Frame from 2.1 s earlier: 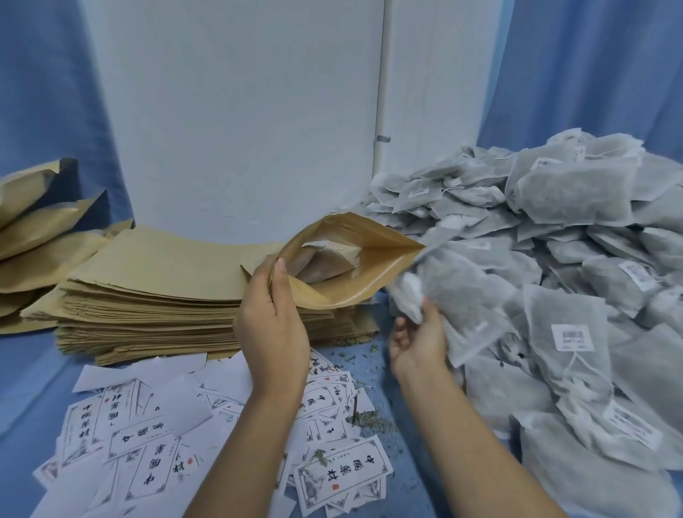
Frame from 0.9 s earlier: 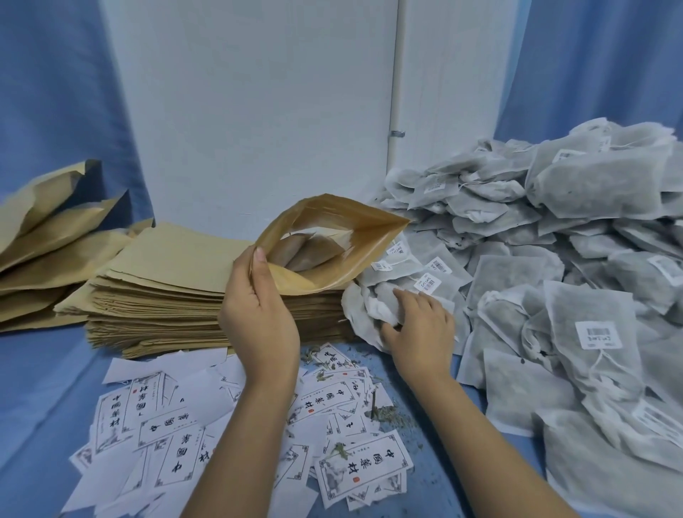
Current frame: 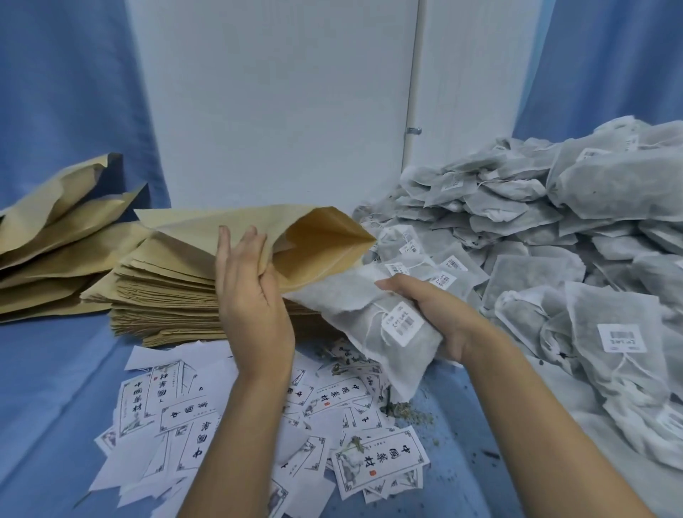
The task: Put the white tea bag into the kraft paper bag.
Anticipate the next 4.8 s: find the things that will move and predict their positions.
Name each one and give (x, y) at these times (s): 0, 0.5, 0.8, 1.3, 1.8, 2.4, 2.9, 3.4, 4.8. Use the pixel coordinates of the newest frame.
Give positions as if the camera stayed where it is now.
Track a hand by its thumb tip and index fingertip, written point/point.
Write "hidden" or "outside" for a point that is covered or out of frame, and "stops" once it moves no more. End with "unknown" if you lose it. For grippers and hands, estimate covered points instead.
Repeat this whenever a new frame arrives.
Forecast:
kraft paper bag: (288, 244) (304, 259) (303, 258) (319, 256) (320, 250) (332, 253) (333, 255) (332, 255) (324, 243)
white tea bag: (379, 320) (389, 306) (386, 301) (358, 276) hidden hidden hidden hidden hidden
white tea bag: (448, 349) (448, 349) (448, 349) (448, 349) (448, 349) (404, 329) (371, 314) (394, 303) hidden
left hand: (261, 257)/(262, 236) (301, 274)/(303, 254) (306, 272)/(307, 256) (327, 281)/(327, 262) (313, 265)/(314, 249) (312, 256)/(310, 240) (294, 251)/(302, 243) (286, 253)/(305, 252) (304, 257)/(311, 250)
right hand: (369, 292)/(369, 303) (385, 283)/(395, 296) (388, 272)/(396, 288) (361, 264)/(361, 252) (358, 252)/(341, 256) (369, 268)/(356, 281) (372, 331)/(360, 343) (390, 308)/(385, 290) (333, 241)/(324, 253)

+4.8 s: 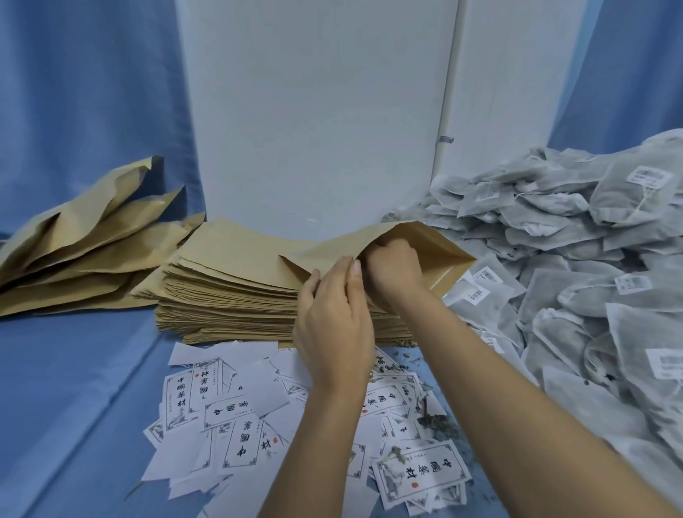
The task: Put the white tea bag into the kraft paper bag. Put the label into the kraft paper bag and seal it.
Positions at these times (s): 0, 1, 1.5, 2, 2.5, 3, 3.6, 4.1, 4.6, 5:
kraft paper bag: (368, 251) (373, 265) (374, 266) (373, 258) (391, 265) (389, 261) (393, 266) (387, 265) stops
printed paper label: (384, 399) (384, 399) (375, 401) (381, 298) (383, 273) (384, 277) hidden hidden hidden hidden
left hand: (351, 264)/(353, 257) (326, 264)/(334, 262) (325, 268)/(335, 268) (326, 271)/(338, 272) (344, 282)/(349, 282) (355, 273)/(355, 274) (378, 292)/(374, 304) (371, 304)/(365, 312) (379, 304)/(378, 325) (373, 303)/(369, 323)
right hand: (372, 248)/(361, 260) (380, 405)/(379, 377) (382, 413)/(391, 388) (406, 287)/(393, 286) (397, 275)/(396, 273) (393, 267)/(386, 283) (366, 277)/(365, 311) (372, 297)/(378, 312) (386, 297)/(398, 314) (393, 294)/(402, 310)

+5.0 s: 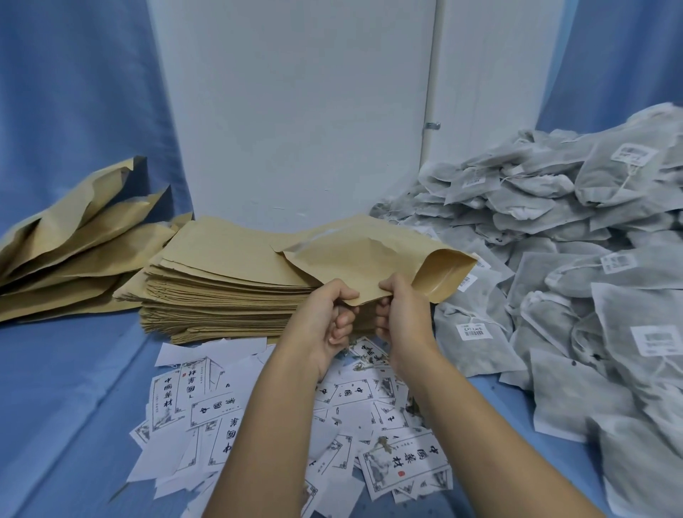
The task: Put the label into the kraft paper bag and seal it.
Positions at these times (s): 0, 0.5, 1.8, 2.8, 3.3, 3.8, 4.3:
kraft paper bag: (368, 256) (365, 257) (336, 263) (299, 262) (287, 263) (298, 263) (318, 265)
left hand: (357, 295)/(350, 314) (345, 294)/(339, 310) (346, 284)/(343, 296) (348, 291)/(343, 303) (343, 299)/(342, 311) (327, 292)/(332, 307) (343, 292)/(343, 309)
right hand: (379, 284)/(387, 300) (388, 286)/(395, 296) (368, 285)/(377, 300) (369, 295)/(380, 306) (349, 300)/(355, 310) (362, 291)/(357, 310) (355, 289)/(354, 306)

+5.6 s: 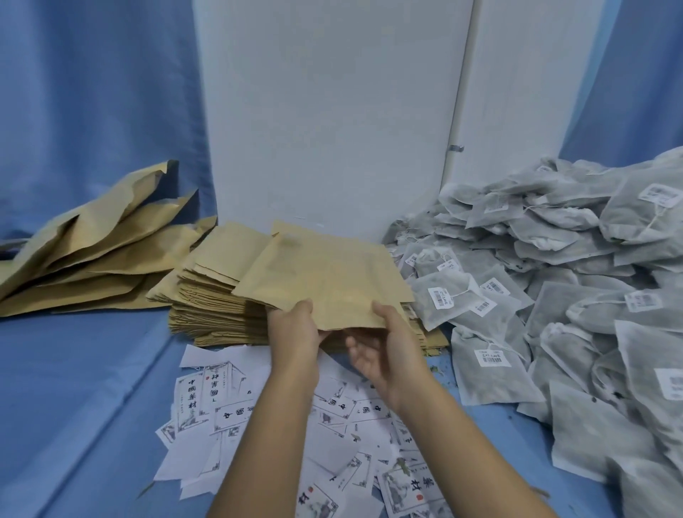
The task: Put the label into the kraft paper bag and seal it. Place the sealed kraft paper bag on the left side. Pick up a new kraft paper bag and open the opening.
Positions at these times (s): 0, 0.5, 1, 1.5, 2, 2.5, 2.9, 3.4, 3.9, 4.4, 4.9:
kraft paper bag: (326, 278) (141, 159) (106, 214) stops
kraft paper bag: (229, 251) (229, 251) (229, 251) (229, 251) (279, 257) (280, 245) (321, 261) (332, 282) (353, 289) (355, 288) (335, 215)
left hand: (308, 303)/(296, 285) (155, 195)/(149, 185) (97, 199)/(100, 201) (197, 242)/(196, 227) (272, 305)/(280, 291) (256, 257)/(261, 225) (355, 311)/(365, 290) (338, 312)/(350, 303) (343, 303)/(353, 270) (281, 310)/(295, 268) (323, 277)/(344, 268)
right hand: (363, 308)/(356, 318) (211, 216)/(214, 201) (158, 192)/(158, 198) (258, 259)/(265, 254) (335, 290)/(331, 284) (368, 313)/(350, 278) (357, 316)/(350, 297) (343, 320)/(349, 308) (357, 331)/(362, 321) (405, 306)/(400, 303) (369, 313)/(339, 257)

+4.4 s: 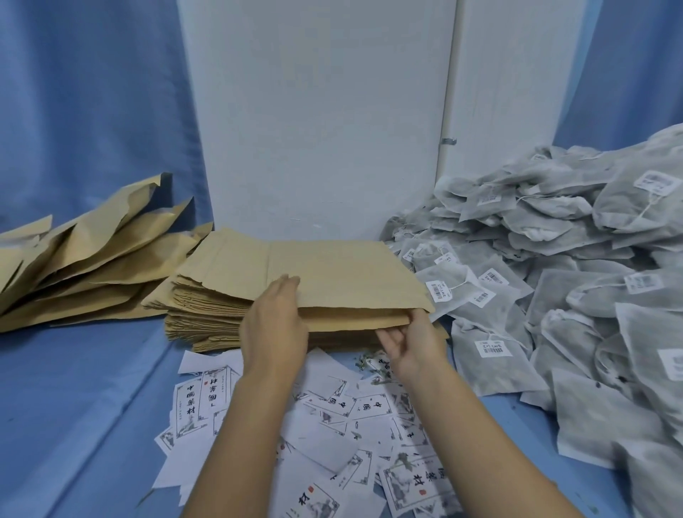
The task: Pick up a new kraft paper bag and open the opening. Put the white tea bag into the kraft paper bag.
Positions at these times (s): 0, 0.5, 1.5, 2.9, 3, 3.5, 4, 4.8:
kraft paper bag: (341, 280) (308, 209) (331, 266) (347, 271) (354, 276) (362, 274) (372, 271) (348, 251)
white tea bag: (445, 288) (445, 288) (445, 288) hidden hidden (442, 291) (471, 294) (459, 266)
left hand: (277, 311)/(290, 268) (318, 276)/(338, 265) (318, 321)/(319, 302) (333, 279)/(333, 246) (331, 277)/(331, 250) (320, 265)/(324, 244) (321, 263)/(328, 245) (286, 254)/(293, 232)
right hand: (403, 301)/(397, 298) (366, 309)/(333, 255) (390, 294)/(367, 251) (439, 251)/(424, 245) (461, 260)/(444, 254) (442, 306)/(436, 304) (475, 316)/(513, 310) (463, 275)/(486, 266)

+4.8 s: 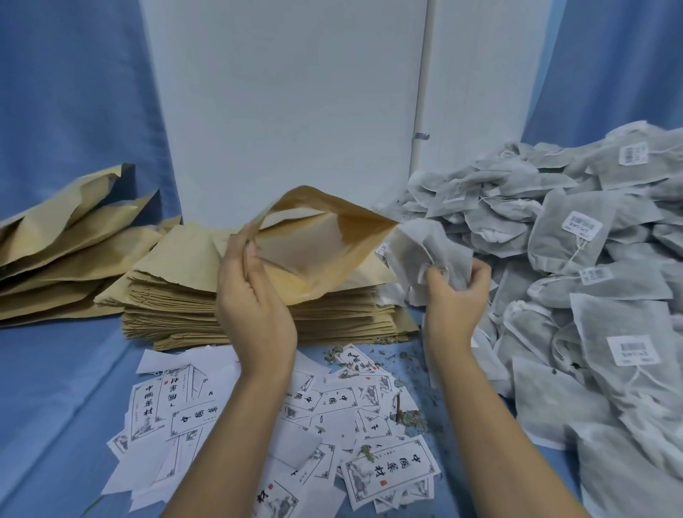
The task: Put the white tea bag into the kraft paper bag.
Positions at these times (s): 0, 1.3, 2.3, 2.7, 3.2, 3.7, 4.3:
kraft paper bag: (312, 244) (298, 268) (311, 256) (327, 262) (336, 261) (336, 262) (335, 268)
white tea bag: (427, 258) (295, 260) (300, 249) (315, 257) (326, 257) stops
white tea bag: (482, 361) (482, 361) (482, 361) (482, 361) (437, 337) (427, 338) (430, 349)
left hand: (244, 247)/(253, 224) (269, 254)/(274, 238) (258, 246)/(265, 228) (271, 251)/(277, 235) (276, 249)/(284, 232) (278, 250)/(285, 235) (291, 258)/(298, 239)
right hand: (429, 268)/(450, 258) (376, 266)/(358, 260) (396, 315)/(374, 302) (412, 283)/(423, 257) (447, 314)/(455, 318) (416, 323)/(447, 296) (416, 326)/(399, 321)

